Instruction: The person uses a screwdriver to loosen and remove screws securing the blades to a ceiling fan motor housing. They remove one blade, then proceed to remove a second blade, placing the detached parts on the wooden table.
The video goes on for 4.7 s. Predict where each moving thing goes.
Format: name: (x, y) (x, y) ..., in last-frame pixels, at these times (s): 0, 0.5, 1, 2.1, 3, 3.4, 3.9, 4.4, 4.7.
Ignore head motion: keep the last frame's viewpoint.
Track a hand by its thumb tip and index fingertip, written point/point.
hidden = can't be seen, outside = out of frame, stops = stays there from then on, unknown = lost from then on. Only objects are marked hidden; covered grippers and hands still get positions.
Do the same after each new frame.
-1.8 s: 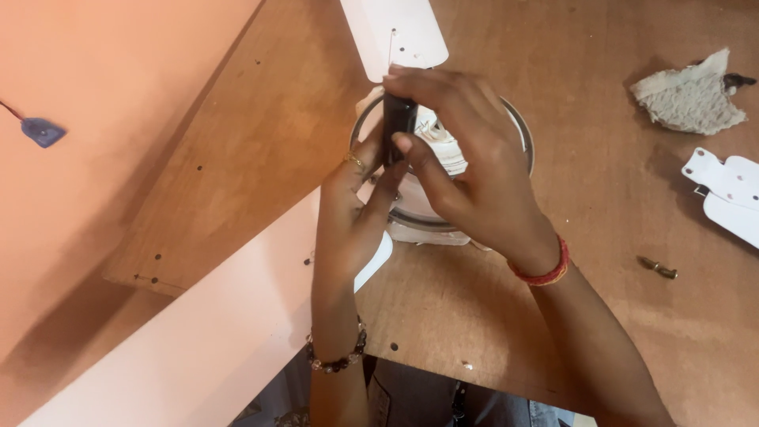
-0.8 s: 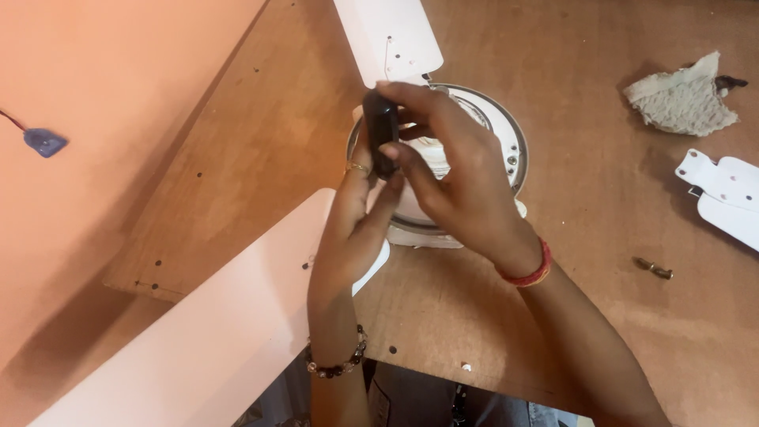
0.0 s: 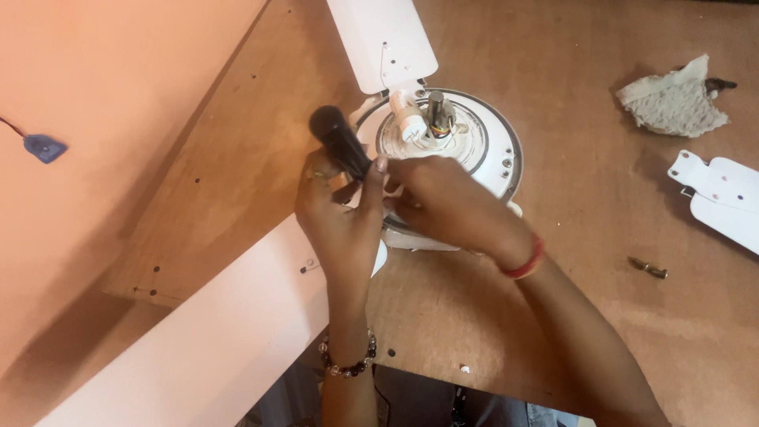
black-handled screwdriver: (345, 148) (329, 153) (356, 154) (343, 124) (342, 134) (364, 126) (373, 134) (379, 128) (371, 120)
metal screw: hidden hidden (596, 179) hidden (676, 254) stops
left hand: (381, 160)/(359, 151) (371, 166)/(342, 144) (391, 178)/(365, 158) (381, 145)/(330, 107) (369, 152)/(347, 130) (383, 152)/(356, 108) (388, 157)/(369, 158) (375, 155)/(366, 128) (369, 163)/(361, 133)
right hand: (397, 200)/(389, 184) (399, 195)/(384, 187) (596, 189)/(595, 180) (541, 203)/(532, 190) (425, 133)/(415, 117) (361, 147)/(355, 91) (368, 127)/(370, 99) (391, 112)/(371, 86) (352, 128)/(357, 96)

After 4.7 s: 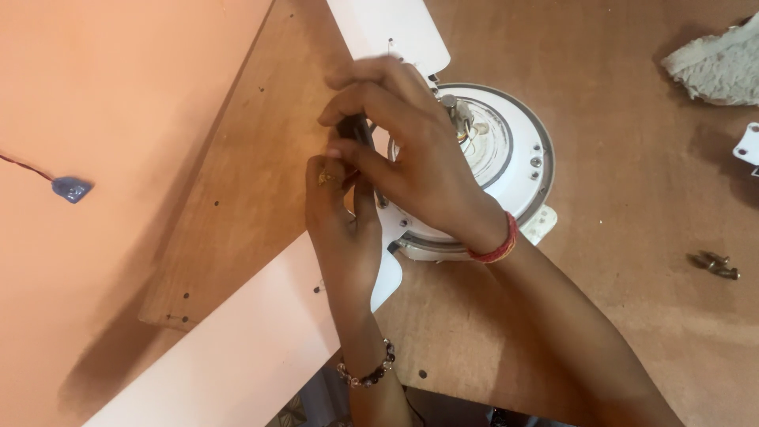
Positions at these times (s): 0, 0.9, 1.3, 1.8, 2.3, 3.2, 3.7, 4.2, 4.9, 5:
black-handled screwdriver: (358, 138) (352, 146) (348, 147) (343, 146) (342, 144) (339, 144) (353, 143) (352, 144) (352, 166) (345, 154)
left hand: (365, 178)/(353, 149) (367, 176)/(347, 150) (370, 173)/(344, 135) (363, 184)/(348, 160) (370, 175)/(345, 156) (367, 179)/(352, 146) (376, 170)/(353, 154) (379, 174)/(370, 168) (374, 177)/(350, 152) (377, 186)/(355, 144)
right hand: (334, 152)/(333, 121) (327, 165)/(324, 129) (339, 154)/(324, 143) (325, 172)/(326, 132) (331, 158)/(325, 130) (327, 168)/(311, 123) (325, 168)/(321, 117) (349, 156)/(319, 121) (339, 177)/(309, 162) (342, 166)/(310, 141)

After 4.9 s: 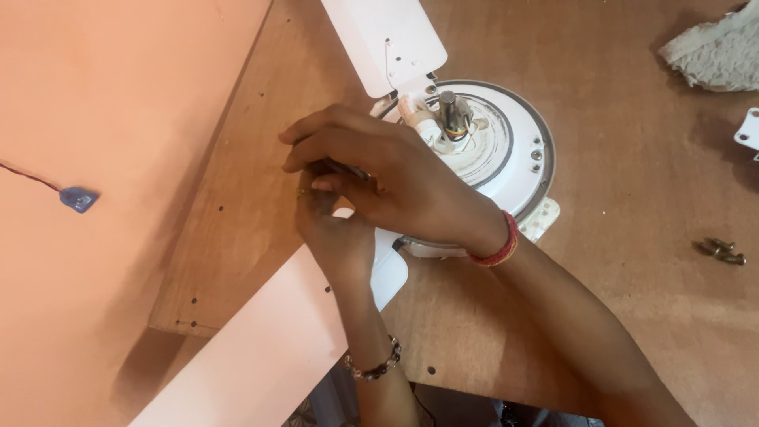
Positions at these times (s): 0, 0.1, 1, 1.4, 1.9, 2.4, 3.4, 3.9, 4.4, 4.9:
black-handled screwdriver: (344, 168) (336, 157) (344, 159) (338, 152) (353, 165) (351, 153) (344, 159) (351, 162) (350, 157) (362, 160)
white fan blade: (240, 374) (240, 374) (240, 374) (240, 374) (240, 374) (240, 374) (240, 374) (242, 368) (216, 358) (222, 357)
left hand: (368, 179)/(342, 155) (371, 188)/(347, 147) (368, 181)/(349, 172) (367, 181)/(360, 151) (374, 175)/(357, 174) (374, 180)/(357, 158) (406, 336)/(349, 294) (319, 367)/(299, 355) (309, 340)/(271, 355) (322, 350)/(350, 345)
right hand: (330, 180)/(298, 167) (332, 169)/(298, 146) (316, 183)/(314, 143) (333, 172)/(306, 141) (320, 186)/(308, 141) (353, 169)/(337, 157) (328, 176)/(293, 109) (333, 180)/(298, 123) (342, 167)/(311, 143) (348, 158)/(330, 140)

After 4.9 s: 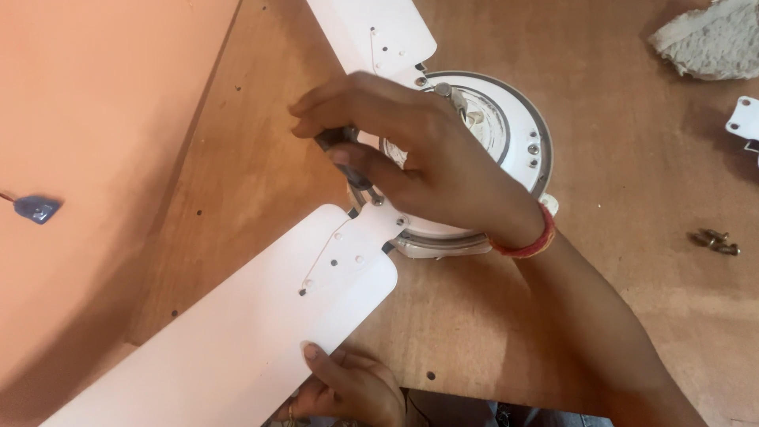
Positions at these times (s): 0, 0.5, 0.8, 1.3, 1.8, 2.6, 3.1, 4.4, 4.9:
black-handled screwdriver: (345, 157) (330, 170) (336, 184) (345, 155) (345, 150) (331, 175) (352, 145) hidden hidden
white fan blade: (199, 369) (205, 370) (207, 370) (208, 371) (209, 373) (210, 374) (210, 375) (217, 371) (222, 369)
left hand: (310, 353)/(339, 347) (305, 355)/(356, 349) (310, 355)/(353, 347) (307, 356)/(338, 341) (309, 357)/(346, 344) (308, 353)/(329, 335) (310, 350)/(339, 341) (308, 353)/(359, 361) (308, 350)/(361, 351)
right hand: (329, 154)/(309, 135) (320, 184)/(298, 168) (301, 206)/(313, 186) (328, 172)/(308, 141) (336, 174)/(305, 124) (348, 198)/(288, 132) (366, 166)/(303, 101) (382, 213)/(374, 208) (378, 201)/(380, 203)

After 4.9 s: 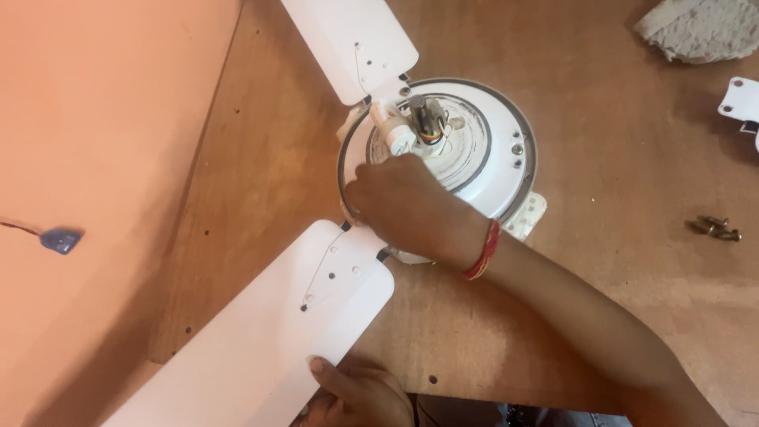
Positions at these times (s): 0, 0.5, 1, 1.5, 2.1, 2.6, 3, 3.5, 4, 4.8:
white fan blade: (219, 385) (219, 382) (216, 383) (217, 381) (217, 384) (256, 388) (245, 342) outside outside outside
metal screw: hidden hidden hidden hidden (366, 175) (604, 208) (754, 229) (725, 226) (698, 222) hidden
left hand: (311, 360)/(365, 358) (312, 359)/(366, 361) (310, 358)/(367, 363) (308, 359)/(366, 368) (311, 360)/(354, 369) (327, 372)/(315, 382) outside/(340, 391) outside outside outside
right hand: (369, 210)/(372, 212) (365, 207)/(365, 211) (366, 212)/(366, 215) (366, 210)/(366, 214) (365, 174)/(373, 173) (456, 335)/(444, 312) outside (721, 234)/(728, 208) (710, 252)/(727, 219) (712, 228)/(716, 205)

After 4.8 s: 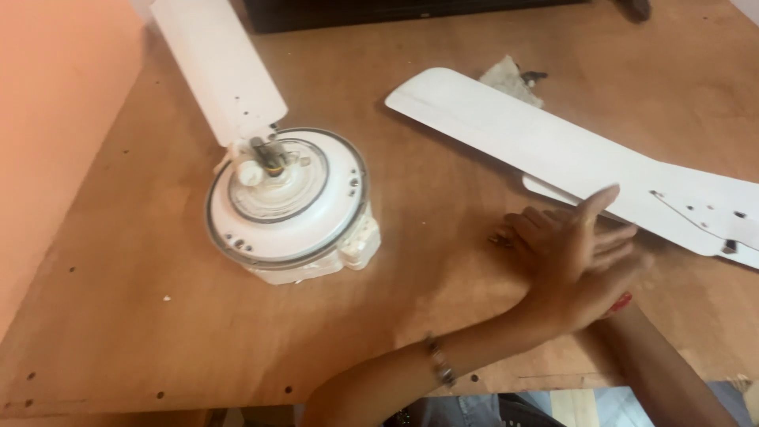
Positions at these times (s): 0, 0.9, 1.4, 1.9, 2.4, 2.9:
black-handled screwdriver: hidden (444, 222) (400, 230) (470, 288) (427, 187) (285, 132)
white fan motor housing with attached blade: (287, 197) (287, 197) (276, 232) (334, 312) (365, 298) (356, 293)
left hand: (649, 255)/(610, 190) (234, 196)/(222, 178) (231, 208)/(229, 187) (276, 290)/(275, 257) (249, 183)/(246, 175) (278, 206)/(269, 181)
right hand: (505, 236)/(506, 219) (412, 190)/(396, 169) (324, 192)/(338, 184) (391, 256)/(400, 238) (418, 184)/(396, 164) (279, 128)/(274, 88)

